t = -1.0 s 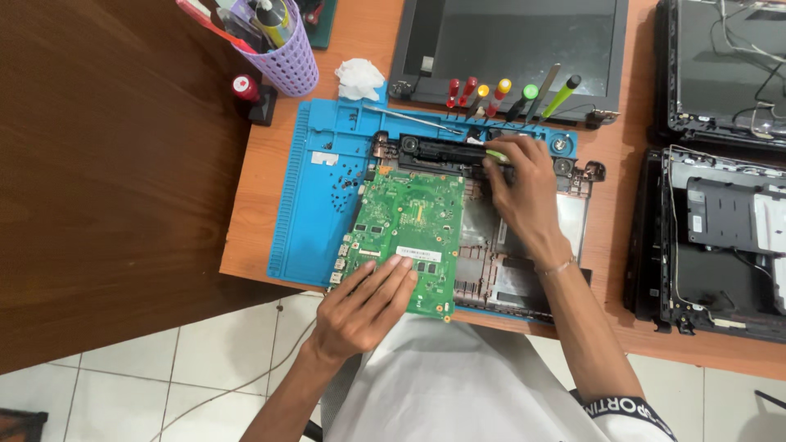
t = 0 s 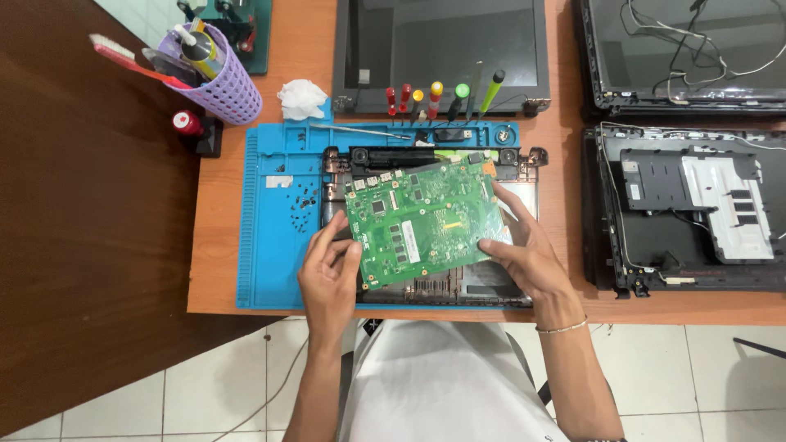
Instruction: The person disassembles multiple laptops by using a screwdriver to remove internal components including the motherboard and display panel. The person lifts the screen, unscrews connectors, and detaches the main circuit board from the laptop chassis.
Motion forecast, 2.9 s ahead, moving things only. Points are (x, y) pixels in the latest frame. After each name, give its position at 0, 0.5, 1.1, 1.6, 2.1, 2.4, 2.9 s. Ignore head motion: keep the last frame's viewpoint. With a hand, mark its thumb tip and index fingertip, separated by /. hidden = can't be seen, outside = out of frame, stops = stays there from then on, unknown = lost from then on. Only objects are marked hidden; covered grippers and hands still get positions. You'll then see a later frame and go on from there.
green laptop motherboard: (426, 222) (428, 204) outside (447, 33) (441, 45) (443, 50) outside
left hand: (357, 244)/(342, 214) (346, 217)/(334, 192) outside (358, 33)/(371, 32) (357, 43)/(369, 45) (358, 45)/(370, 49) (315, 13)/(323, 23)
right hand: (482, 248)/(489, 186) (500, 223)/(499, 190) (596, 14)/outside (523, 48)/(520, 22) (519, 58)/(512, 32) (513, 66)/(511, 40) (552, 57)/(553, 45)

